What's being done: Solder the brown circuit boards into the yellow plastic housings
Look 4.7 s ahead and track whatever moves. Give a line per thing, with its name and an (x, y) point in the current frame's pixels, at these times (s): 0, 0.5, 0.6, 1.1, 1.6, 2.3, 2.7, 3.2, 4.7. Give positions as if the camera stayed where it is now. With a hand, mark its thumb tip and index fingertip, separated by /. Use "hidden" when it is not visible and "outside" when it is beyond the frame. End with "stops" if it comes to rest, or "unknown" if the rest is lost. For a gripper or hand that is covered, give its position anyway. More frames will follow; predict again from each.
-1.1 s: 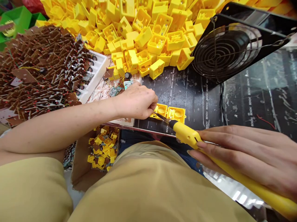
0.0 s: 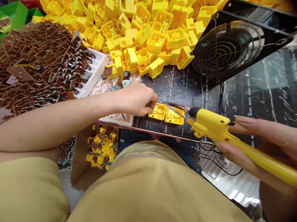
yellow soldering gun: hidden hidden hidden (191, 130) (192, 129) (243, 115) (204, 101) (195, 98) (197, 84)
yellow plastic housing: (158, 112) (157, 110) (157, 111) (157, 111) (157, 111) (157, 109) (111, 136) hidden hidden
yellow plastic housing: (175, 116) (175, 116) (175, 116) (175, 116) (175, 116) (175, 116) (175, 116) (167, 112) (164, 113)
small circuit board with wires and buzzer: (127, 83) (127, 83) (127, 83) (127, 83) (127, 83) (127, 83) (127, 83) (125, 72) (167, 100)
left hand: (147, 108)/(150, 110) (149, 106)/(148, 107) (148, 105)/(149, 105) (150, 104)/(150, 105) (150, 103)/(149, 106) (151, 105)/(157, 97) (121, 132)/(131, 124) (123, 46)/(118, 51) (145, 88)/(147, 90)

